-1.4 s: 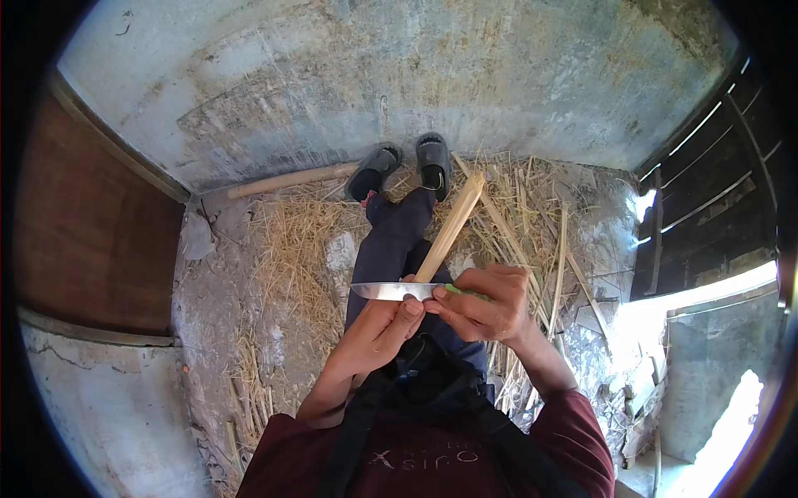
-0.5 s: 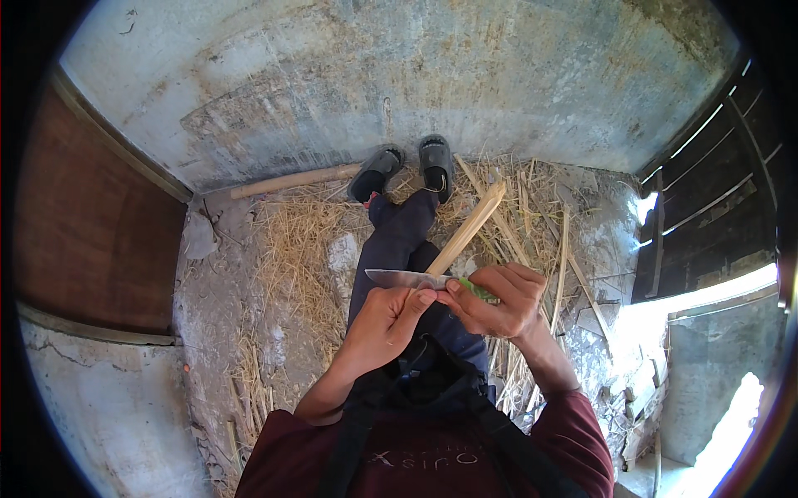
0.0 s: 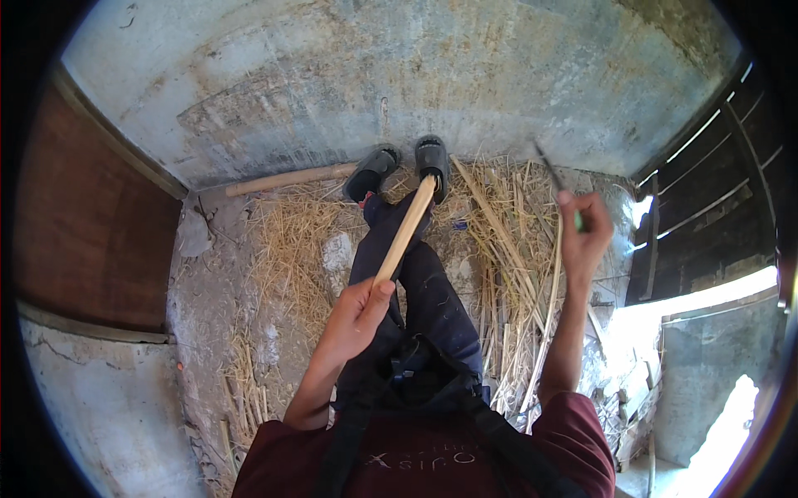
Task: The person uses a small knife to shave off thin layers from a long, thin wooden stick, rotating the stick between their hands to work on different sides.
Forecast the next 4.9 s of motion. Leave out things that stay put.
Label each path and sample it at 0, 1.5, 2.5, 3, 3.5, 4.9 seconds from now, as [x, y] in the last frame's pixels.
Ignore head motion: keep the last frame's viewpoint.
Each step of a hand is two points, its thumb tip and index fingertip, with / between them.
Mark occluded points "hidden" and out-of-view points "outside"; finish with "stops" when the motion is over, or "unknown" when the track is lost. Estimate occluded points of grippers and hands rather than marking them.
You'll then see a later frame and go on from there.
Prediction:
long thin wooden stick: [390, 264] [427, 274] [421, 288] [413, 266] [411, 265] [271, 234]
small knife with green handle: [560, 187] [446, 256] [561, 169] [568, 221] [520, 292] [492, 330]
left hand: [387, 282]/[385, 309] [426, 296]/[415, 292] [412, 312]/[402, 310] [408, 287]/[401, 302] [405, 289]/[401, 304] [277, 227]/[277, 217]
right hand: [564, 195]/[568, 209] [450, 273]/[472, 269] [563, 181]/[570, 202] [557, 211]/[567, 214] [514, 300]/[519, 291] [487, 330]/[493, 323]

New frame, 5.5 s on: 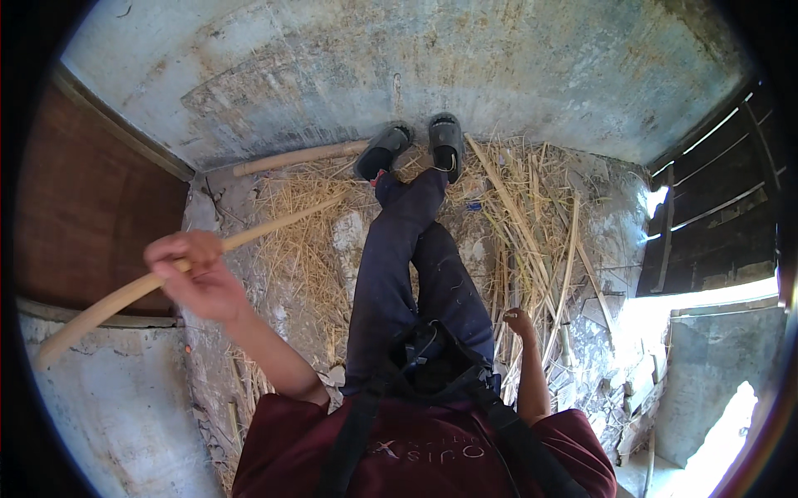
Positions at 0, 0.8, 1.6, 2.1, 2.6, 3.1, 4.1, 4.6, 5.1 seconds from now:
long thin wooden stick: [193, 260] [225, 245] [253, 256] [263, 254] [227, 244] [172, 119] [156, 90] [457, 154] [463, 232]
small knife with green handle: [506, 319] [506, 316] [500, 308] [499, 308] [508, 303] [502, 305] [547, 255] [554, 245] [549, 234]
left hand: [157, 259]/[180, 249] [220, 222]/[248, 244] [240, 237]/[267, 254] [249, 230]/[270, 247] [164, 262]/[206, 263] [96, 199]/[169, 135] [81, 110]/[188, 67] [447, 182]/[445, 200] [451, 258]/[457, 274]
right hand: [501, 318]/[507, 312] [501, 314]/[508, 303] [496, 311]/[504, 301] [496, 310]/[500, 300] [503, 303]/[508, 294] [497, 308]/[502, 299] [539, 253]/[546, 249] [547, 242]/[554, 236] [529, 242]/[522, 224]

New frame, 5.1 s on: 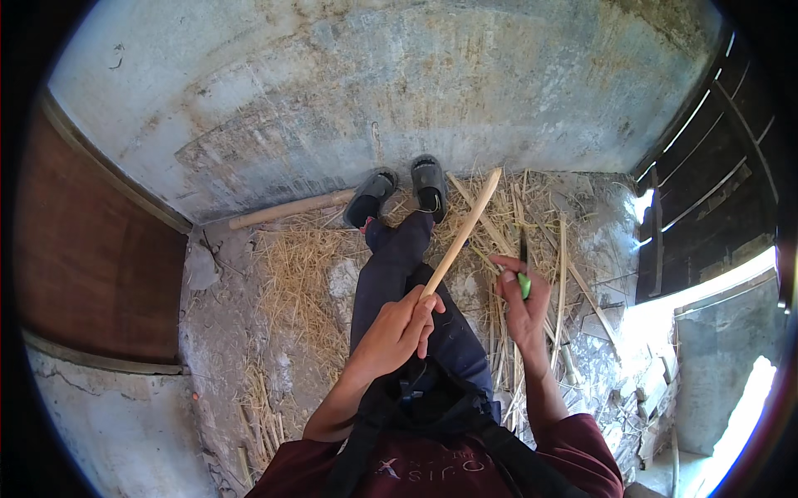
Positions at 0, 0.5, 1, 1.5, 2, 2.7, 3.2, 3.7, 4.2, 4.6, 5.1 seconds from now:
long thin wooden stick: [439, 274] [451, 314] [414, 313] [410, 322] [404, 325] [391, 319] [373, 317] [416, 308] [431, 308] [418, 295] [417, 293]
small knife with green handle: [524, 264] [463, 318] [427, 312] [419, 305] [419, 272] [423, 239] [482, 224] [490, 253] [506, 245] [492, 256] [438, 284]
left hand: [430, 299]/[439, 312] [437, 345]/[439, 352] [409, 341]/[414, 362] [414, 346]/[415, 350] [408, 344]/[410, 350] [397, 339]/[394, 348] [379, 342]/[385, 345] [417, 320]/[433, 323] [410, 323]/[441, 329] [407, 305]/[418, 327] [407, 296]/[427, 320]
right hand: [505, 275]/[496, 258] [467, 306]/[448, 283] [444, 302]/[427, 288] [437, 306]/[430, 296] [437, 283]/[427, 268] [438, 247]/[432, 234] [481, 227]/[478, 231] [465, 258]/[444, 244] [468, 253]/[451, 254] [472, 263]/[483, 237] [447, 302]/[456, 289]

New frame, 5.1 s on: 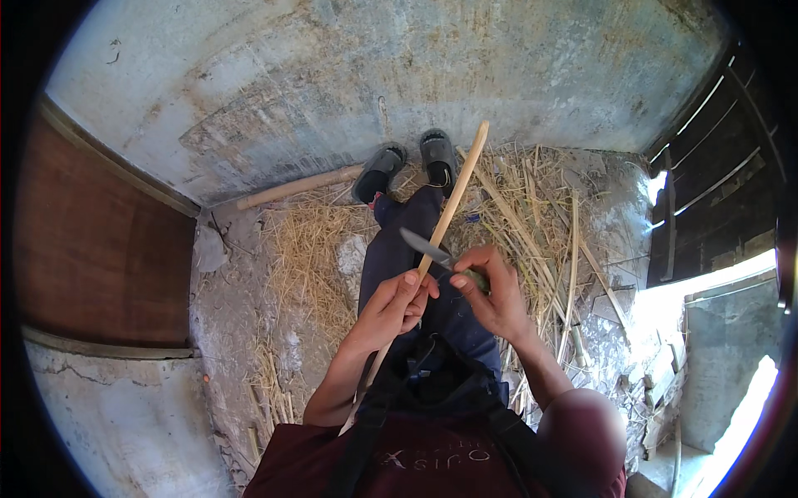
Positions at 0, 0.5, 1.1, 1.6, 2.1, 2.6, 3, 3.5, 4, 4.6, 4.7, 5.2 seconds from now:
long thin wooden stick: [423, 268] [433, 263] [435, 258] [426, 269] [414, 276] [402, 274] [439, 277] [463, 268] [417, 243] [447, 251] stops
small knife with green handle: [445, 259] [425, 275] [427, 270] [441, 258] [475, 214] [538, 212] [490, 218] [546, 206] [522, 215] [430, 276] [443, 261] [441, 266]
left hand: [413, 271]/[433, 296] [417, 283]/[433, 301] [418, 282]/[427, 296] [418, 285]/[421, 300] [405, 294]/[407, 310] [392, 290]/[403, 312] [426, 292]/[435, 308] [410, 328]/[416, 309] [389, 289]/[407, 311] [418, 303]/[426, 310] [418, 303]/[423, 311] [414, 305]/[408, 307]
right hand: [454, 277]/[464, 265] [432, 293]/[444, 284] [433, 287]/[448, 284] [445, 275]/[460, 276] [483, 231]/[495, 235] [533, 213]/[524, 209] [478, 228]/[458, 236] [562, 178]/[538, 190] [516, 233]/[524, 215] [434, 293]/[445, 290] [443, 280]/[456, 280] [444, 282]/[458, 276]

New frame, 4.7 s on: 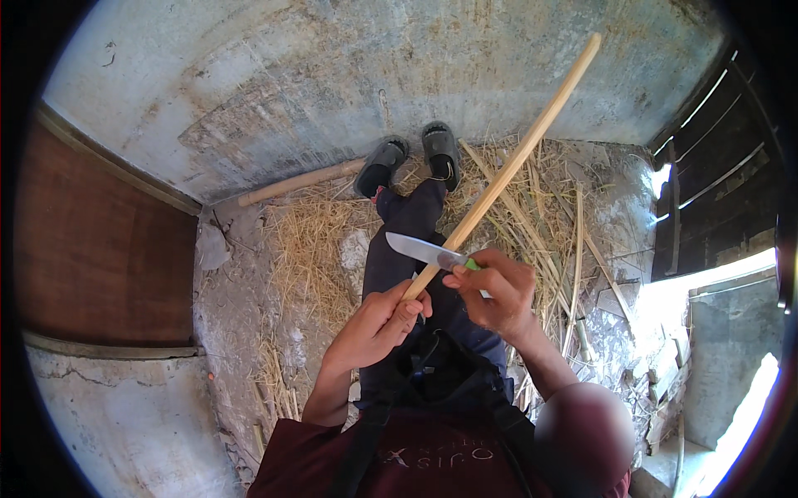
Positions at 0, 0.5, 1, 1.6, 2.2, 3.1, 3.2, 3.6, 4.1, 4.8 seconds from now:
long thin wooden stick: [453, 243] [454, 244] [445, 244] [455, 248] [442, 247] [453, 251] [456, 245] [427, 231] [446, 229] [451, 229]
small knife with green handle: [446, 258] [445, 264] [492, 207] [490, 215] [616, 153] [543, 181] [544, 178] [479, 226] [420, 276] [492, 211]
left hand: [421, 302]/[426, 309] [417, 303]/[411, 306] [405, 309]/[403, 318] [408, 316]/[401, 315] [388, 324]/[384, 324] [416, 303]/[415, 301] [414, 297]/[414, 301] [406, 277]/[413, 293] [418, 288]/[427, 290] [409, 292]/[401, 307]
right hand: [447, 278]/[460, 277] [448, 280]/[463, 274] [488, 222]/[509, 232] [491, 229]/[516, 234] [601, 148]/[603, 156] [501, 189]/[495, 179] [502, 185]/[497, 170] [478, 246]/[497, 227] [431, 294]/[444, 290] [484, 233]/[504, 238]

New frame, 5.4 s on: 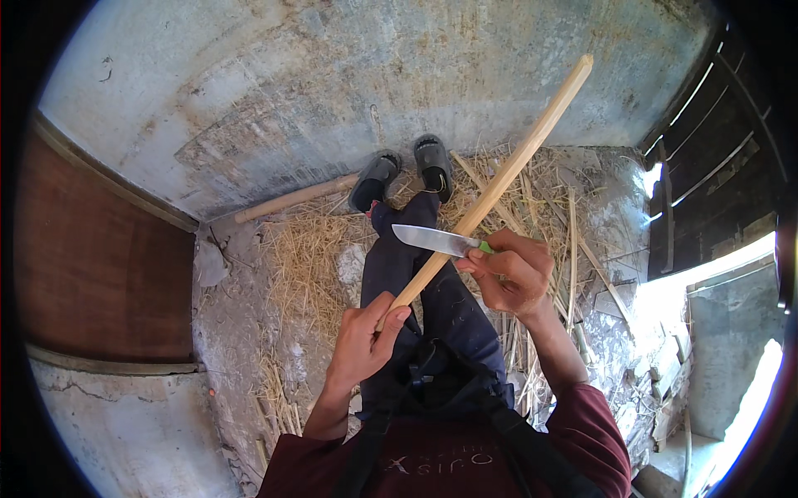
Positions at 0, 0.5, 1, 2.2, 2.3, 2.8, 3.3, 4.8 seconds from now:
long thin wooden stick: [451, 244] [444, 248] [443, 253] [436, 262] [430, 260] [421, 260] [423, 275] [429, 281]
small knife with green handle: [459, 245] [461, 247] [472, 228] [516, 164] [511, 161] [565, 136] [546, 174] [445, 277]
left hand: [403, 309]/[387, 326] [402, 315]/[387, 329] [400, 319]/[383, 333] [388, 332]/[376, 348] [388, 327]/[376, 340] [377, 320]/[370, 330] [386, 319]/[376, 330] [431, 292]/[431, 294]
right hand: [462, 257]/[483, 256] [465, 258]/[486, 261] [471, 243]/[502, 247] [515, 179]/[538, 185] [513, 175]/[534, 181] [565, 142]/[569, 153] [533, 170]/[516, 164] [447, 295]/[455, 283]

